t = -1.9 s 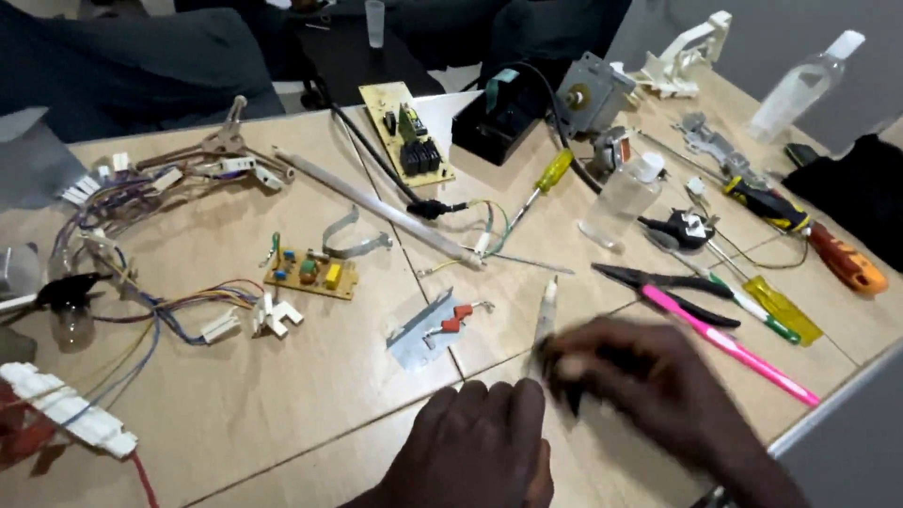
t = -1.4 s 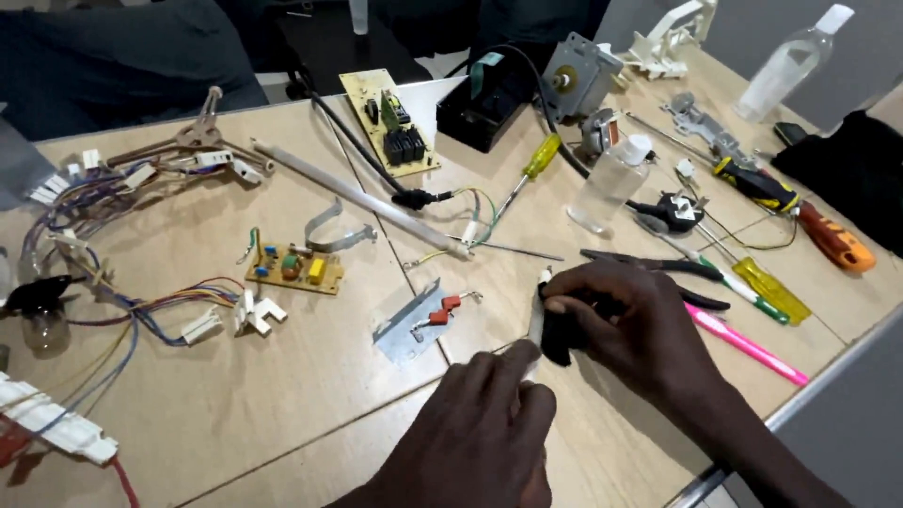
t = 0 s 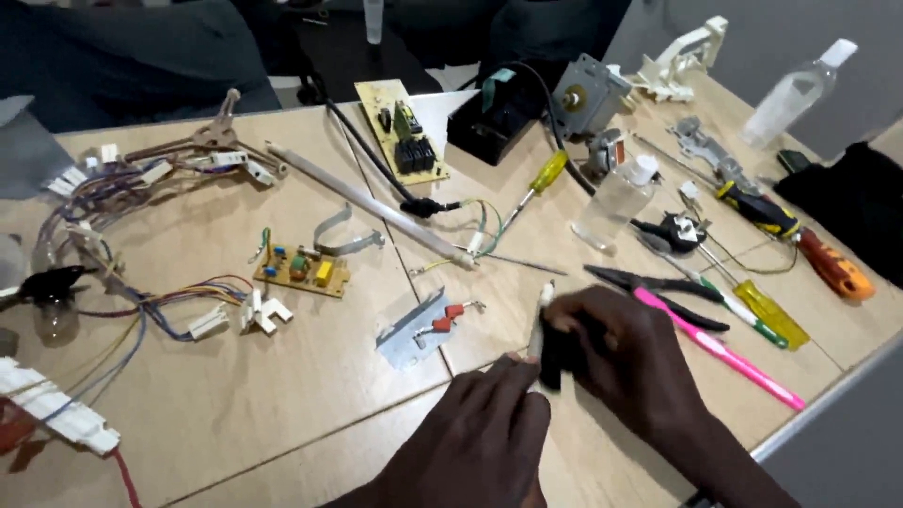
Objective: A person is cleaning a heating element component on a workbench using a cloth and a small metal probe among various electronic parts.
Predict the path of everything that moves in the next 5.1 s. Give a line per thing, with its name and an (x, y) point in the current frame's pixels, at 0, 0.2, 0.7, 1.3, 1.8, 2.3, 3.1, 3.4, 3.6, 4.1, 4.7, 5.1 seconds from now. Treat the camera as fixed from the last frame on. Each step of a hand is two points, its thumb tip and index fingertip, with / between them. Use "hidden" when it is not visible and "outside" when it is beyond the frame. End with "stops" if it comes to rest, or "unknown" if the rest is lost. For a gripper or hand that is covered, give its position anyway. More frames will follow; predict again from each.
small black cloth: (555, 354) (557, 363) (588, 352) (574, 336) (559, 329) (569, 308) (572, 329) (567, 338) (566, 340) (564, 318) (562, 321) (565, 336)
frosted heating element tube: (538, 336) (539, 330) (536, 327) (531, 316) (528, 324) (526, 330) (528, 334) (526, 338) (525, 339) (526, 340) (525, 344) (521, 330)
left hand: (527, 437)/(532, 404) (529, 444)/(529, 411) (511, 450)/(541, 393) (521, 440)/(531, 372) (516, 442)/(528, 369) (522, 445)/(529, 371) (510, 463)/(528, 375) (518, 454)/(528, 374) (519, 458)/(528, 372) (519, 459)/(531, 371) (520, 476)/(534, 373) (517, 465)/(522, 372)
right hand: (560, 315)/(546, 320) (559, 317)/(548, 324) (609, 305)/(595, 318) (533, 321)/(527, 329) (541, 319)/(533, 319) (532, 311)/(527, 309) (534, 310)/(529, 309) (535, 317)/(528, 313) (534, 317)/(525, 315) (531, 311)/(524, 315) (538, 322)/(522, 324) (539, 308)/(534, 309)

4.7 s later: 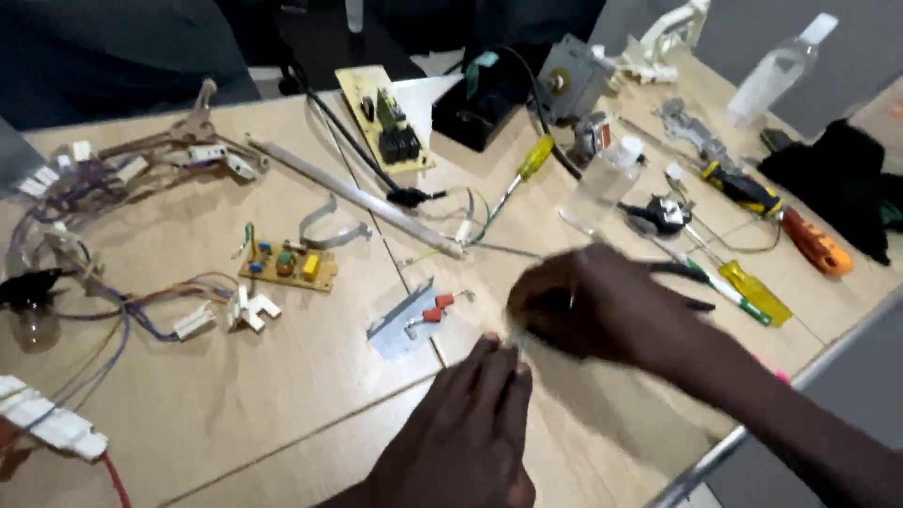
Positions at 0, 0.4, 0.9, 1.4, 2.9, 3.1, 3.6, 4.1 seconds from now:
small black cloth: (553, 313) (555, 329) (557, 326) (550, 328) (548, 335) (548, 324) (549, 332) (544, 369)
left hand: (512, 467)/(526, 365) (510, 457)/(514, 365) (510, 450)/(513, 362) (512, 455)/(513, 364) (502, 417)/(504, 359) (504, 422)/(504, 359) (504, 430)/(507, 364) (511, 435)/(509, 363)
right hand: (529, 315)/(513, 317) (530, 300)/(525, 302) (522, 302)/(513, 302) (519, 308)/(509, 310) (522, 309)/(509, 310) (534, 315)/(515, 326) (520, 309)/(506, 309) (515, 321)/(510, 330)

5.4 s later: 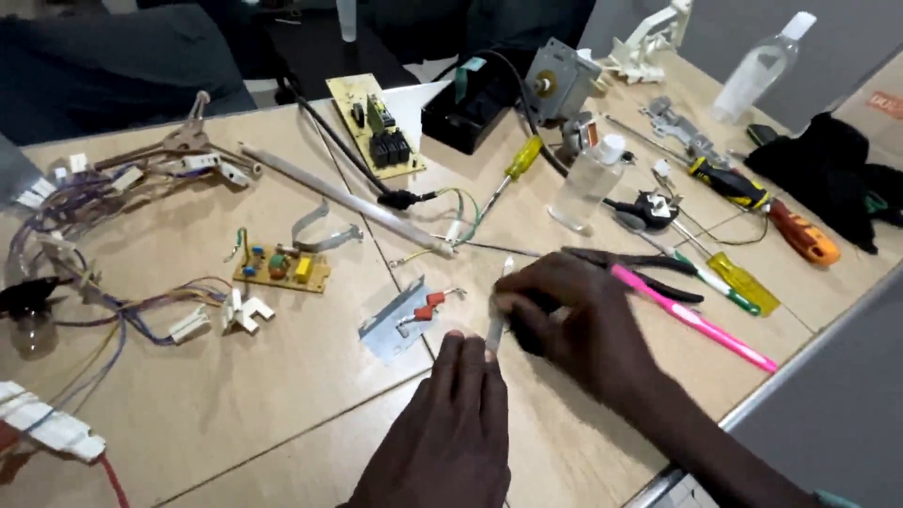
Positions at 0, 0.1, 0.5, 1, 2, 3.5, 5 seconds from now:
small black cloth: (525, 325) (518, 332) (508, 309) (496, 333) (504, 299) (562, 326) (566, 289)
frosted heating element tube: (495, 327) (492, 330) (493, 325) (505, 277) (492, 328) (509, 309) (508, 310)
left hand: (486, 419)/(491, 354) (490, 425)/(492, 353) (484, 413)/(488, 351) (488, 420)/(490, 352) (482, 417)/(489, 355) (485, 454)/(505, 367) (496, 432)/(513, 364)
right hand: (505, 293)/(499, 295) (509, 312)/(484, 303) (508, 317)/(477, 289) (510, 334)/(471, 298) (521, 329)/(490, 292) (573, 319)/(553, 314) (513, 291)/(518, 287)

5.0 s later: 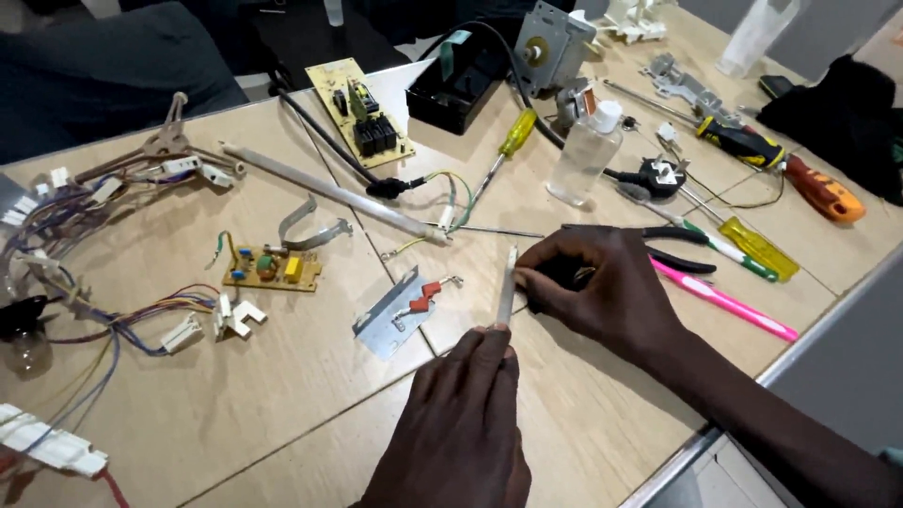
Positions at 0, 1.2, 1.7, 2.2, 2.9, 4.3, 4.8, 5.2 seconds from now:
small black cloth: (560, 275) (523, 262) stops
thin metal probe: (502, 231) hidden (617, 267) (636, 295) hidden (615, 272) (605, 291) (604, 290)
frosted heating element tube: (505, 299) (498, 300) (500, 299) (504, 290) (499, 290) (499, 284) stops
left hand: (500, 425)/(513, 355) (478, 430)/(504, 358) (511, 397)/(508, 362) (512, 399)/(510, 360) (500, 401)/(501, 361) (497, 392)/(504, 338) stops
right hand: (509, 279)/(514, 274) (599, 266)/(583, 257) (618, 272)/(583, 241) (612, 301)/(571, 243) (585, 277)/(565, 299) (555, 271)/(563, 268) (532, 294)/(558, 291) (533, 297)/(559, 295)

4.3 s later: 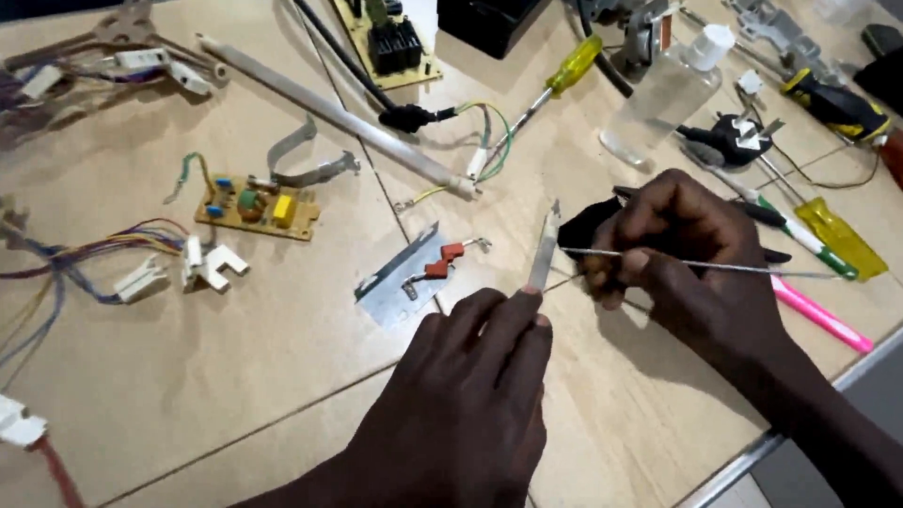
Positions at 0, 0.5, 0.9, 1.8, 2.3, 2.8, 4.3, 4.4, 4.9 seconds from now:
thin metal probe: (698, 264) (677, 286) (676, 284) (666, 228) (660, 194) (715, 264) (735, 262) (735, 267) (723, 265)
left hand: (526, 393)/(541, 330) (525, 389)/(541, 327) (527, 386)/(541, 329) (522, 379)/(536, 334) (521, 373)/(534, 340) (526, 377)/(538, 341) (524, 382)/(540, 338) stops
right hand: (618, 254)/(629, 250) (580, 277)/(615, 279) (582, 282)/(616, 283) (671, 232)/(634, 230) (662, 246)/(630, 179) (721, 280)/(681, 191) (586, 259)/(629, 265) (587, 261)/(631, 262) (587, 269)/(612, 263)

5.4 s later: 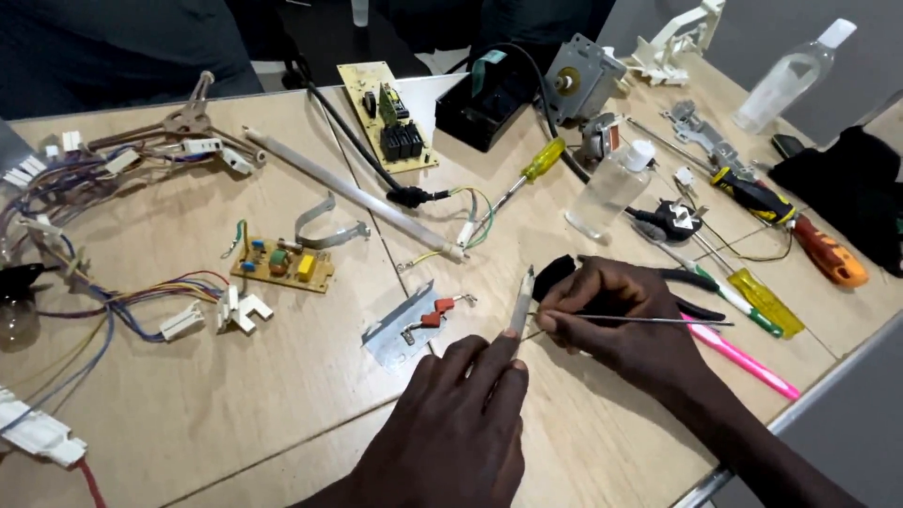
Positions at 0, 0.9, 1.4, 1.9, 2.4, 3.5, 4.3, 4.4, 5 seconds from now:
thin metal probe: (635, 319) (630, 320) (630, 321) (628, 314) (627, 317) (630, 308) (575, 258) (550, 259) (531, 252)
left hand: (509, 417)/(519, 372) (511, 414)/(518, 372) (509, 408)/(517, 370) (510, 414)/(519, 371) (510, 409)/(518, 372) (484, 438)/(507, 386) (491, 415)/(517, 361) (484, 414)/(513, 362) (479, 420)/(510, 368)
right hand: (542, 321)/(569, 321) (539, 319)/(565, 324) (539, 319)/(563, 325) (538, 317)/(558, 318) (537, 316)/(559, 316) (539, 314)/(560, 314) (544, 295)/(552, 266) (543, 299)/(550, 259) (538, 276)/(551, 279)

